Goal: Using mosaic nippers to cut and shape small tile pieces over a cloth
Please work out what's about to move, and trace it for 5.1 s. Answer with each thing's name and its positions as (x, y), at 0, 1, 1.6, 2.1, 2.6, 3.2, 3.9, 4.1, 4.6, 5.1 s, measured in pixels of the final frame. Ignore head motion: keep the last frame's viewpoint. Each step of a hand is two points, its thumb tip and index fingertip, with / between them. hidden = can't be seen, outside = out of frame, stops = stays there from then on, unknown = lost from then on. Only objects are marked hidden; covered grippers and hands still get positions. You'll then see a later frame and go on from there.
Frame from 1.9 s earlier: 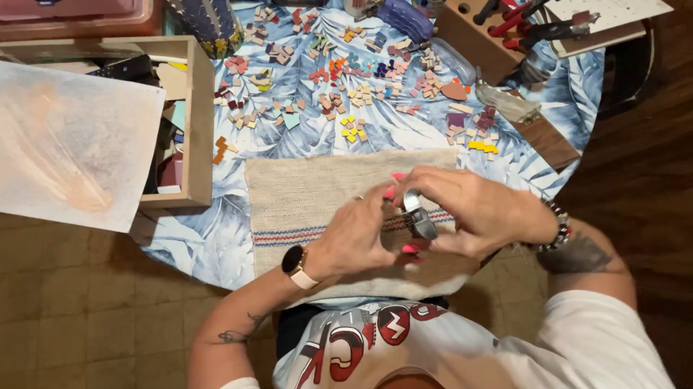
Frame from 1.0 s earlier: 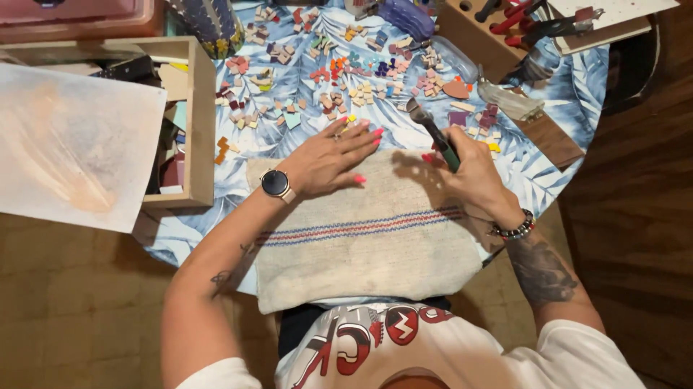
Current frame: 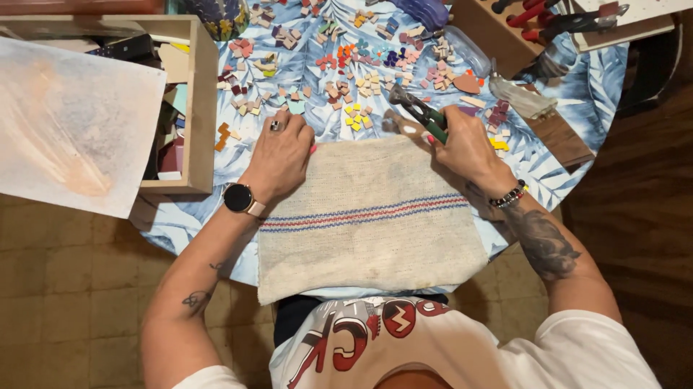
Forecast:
green-handled tile nippers: (422, 113) (442, 107) (401, 157) (420, 149) (408, 137) (400, 143) (404, 138) (403, 139) (404, 140) (394, 136)
left hand: (314, 147)/(305, 144) (343, 124)/(347, 122) (356, 236)/(357, 230) (315, 171)/(309, 180) (362, 165)/(366, 163) (365, 175)/(362, 165) (360, 166)/(355, 164) (359, 167)/(353, 165) (352, 167)/(348, 164) (333, 160)/(338, 155)
right hand: (436, 142)/(441, 123) (434, 135)/(441, 121) (383, 198)/(391, 185) (391, 188)/(398, 190) (382, 167)/(391, 161) (380, 166)/(388, 169) (381, 167)/(386, 172) (381, 167)/(386, 172) (386, 167)/(390, 169) (380, 174)/(380, 159)

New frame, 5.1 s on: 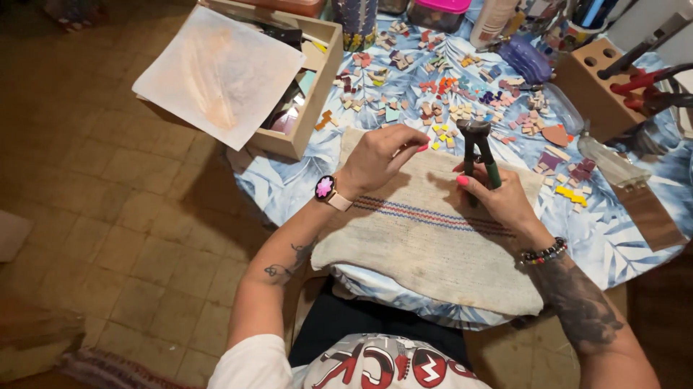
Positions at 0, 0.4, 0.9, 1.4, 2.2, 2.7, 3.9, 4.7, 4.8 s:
green-handled tile nippers: (476, 150) (474, 149) (468, 165) (465, 167) (470, 168) (458, 168) (449, 173) stops
small yellow tile piece: hidden hidden (440, 179) (441, 178) (426, 160) (415, 147) (422, 162) stops
left hand: (421, 146)/(427, 142) (436, 163)/(440, 146) (436, 178)/(435, 155) (435, 177)/(434, 158) (426, 156)/(428, 171) (412, 141)/(410, 163) (422, 155)/(414, 166) stops

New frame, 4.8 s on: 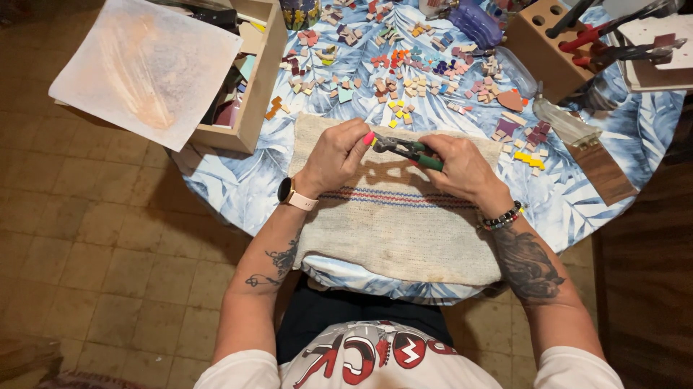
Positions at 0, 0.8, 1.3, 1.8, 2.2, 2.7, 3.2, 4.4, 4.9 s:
green-handled tile nippers: (407, 148) (408, 148) (408, 148) (407, 152) (398, 162) stops
small yellow tile piece: (374, 142) (374, 141) (373, 140) (373, 146) (365, 160) hidden hidden (365, 164) (366, 165)
left hand: (372, 134)/(368, 148) (372, 134)/(368, 148) (370, 133)/(364, 152) (370, 141)/(365, 154) (363, 152)/(359, 164) (362, 160)/(359, 170) stops
right hand: (415, 162)/(415, 144) (415, 162)/(416, 145) (416, 163)/(416, 148) (418, 167)/(418, 149) (418, 178)/(417, 158) (421, 183)/(420, 164) (421, 183)/(419, 167) (410, 181)/(410, 158) (408, 178)/(412, 164)

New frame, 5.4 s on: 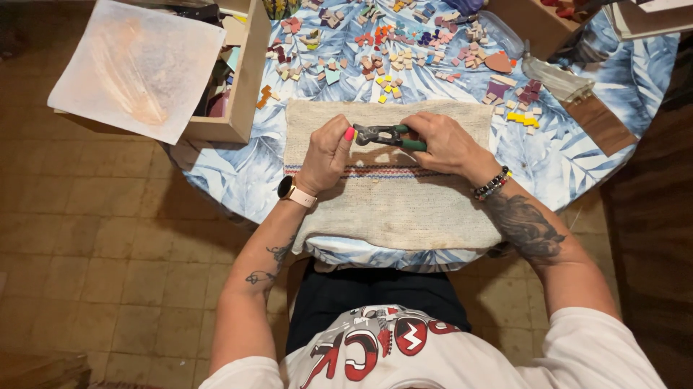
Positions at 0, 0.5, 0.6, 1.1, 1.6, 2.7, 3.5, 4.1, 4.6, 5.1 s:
green-handled tile nippers: (389, 136) (390, 137) (389, 138) (393, 127) (401, 117) (400, 121) (394, 137) (407, 105) (393, 100) (393, 103)
small yellow tile piece: (355, 135) (356, 136) (356, 135) (367, 136) (379, 136) (382, 142) (384, 149) (359, 131) (338, 115) hidden
left hand: (350, 130)/(350, 144) (349, 132)/(351, 144) (349, 131)/(351, 145) (347, 127)/(347, 145) (374, 135)/(375, 155) (375, 139)/(377, 157) (383, 147)/(376, 167) (343, 118)/(345, 137) (334, 111)/(340, 129) (335, 112)/(341, 128)
right hand: (401, 147)/(402, 131) (401, 147)/(407, 138) (402, 149)/(409, 138) (405, 140)/(404, 124) (386, 149)/(391, 123) (388, 145)/(388, 122) (382, 160)/(379, 135) (394, 137)/(393, 140) (396, 139)/(401, 117) (395, 141)/(390, 135)

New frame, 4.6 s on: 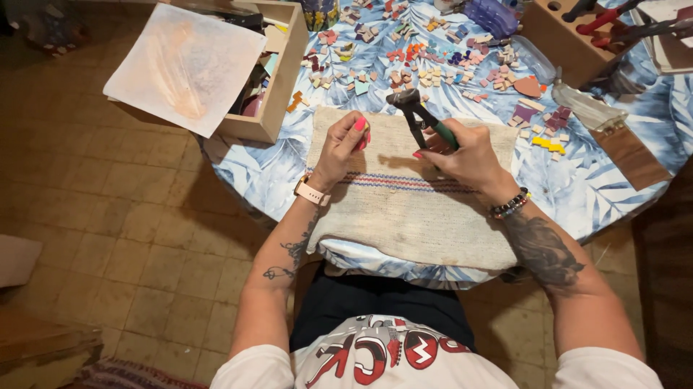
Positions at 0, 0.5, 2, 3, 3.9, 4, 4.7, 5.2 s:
green-handled tile nippers: (421, 116) (421, 119) (421, 137) (424, 135) (455, 120) (454, 123) (441, 128) (432, 131)
small yellow tile piece: (366, 125) hidden hidden hidden (419, 139) (418, 141) (411, 145) (390, 143)
left hand: (363, 121)/(367, 139) (363, 122)/(367, 138) (409, 150)/(410, 162) (405, 147)/(410, 161) (400, 150)/(416, 137) (399, 148)/(416, 139) (400, 144)/(411, 147) (388, 135)/(390, 148)
right hand: (420, 154)/(427, 133) (419, 156)/(414, 149) (408, 159)/(415, 141) (407, 157)/(415, 136) (419, 145)/(431, 126) (417, 147)/(430, 127) (415, 149)/(420, 133) (440, 148)/(432, 129)

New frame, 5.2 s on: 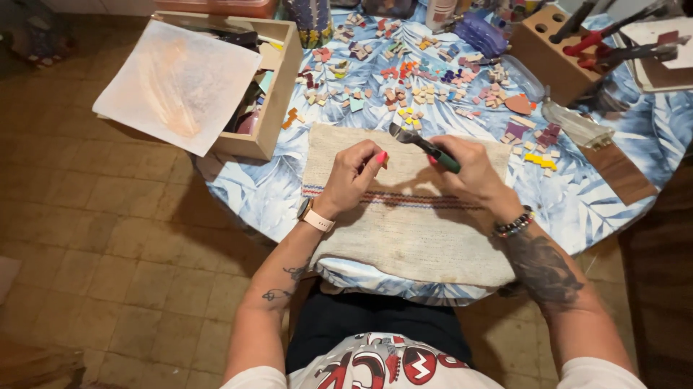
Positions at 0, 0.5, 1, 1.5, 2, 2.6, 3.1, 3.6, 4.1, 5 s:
green-handled tile nippers: (426, 147) (414, 158) (413, 160) (413, 160) (413, 160) (411, 161) (409, 161) (411, 167) stops
left hand: (384, 152)/(385, 166) (373, 148)/(371, 161) (375, 150)/(372, 161) (369, 149)/(372, 163) (371, 150)/(371, 165) (372, 151)/(371, 162) (371, 150)/(372, 161) (374, 159)/(371, 170) stops
right hand: (434, 164)/(426, 145) (432, 172)/(428, 149) (434, 174)/(426, 149) (432, 175)/(428, 152) (430, 176)/(429, 154) (430, 176)/(429, 156) (433, 178)/(429, 164) (435, 183)/(434, 170) stops

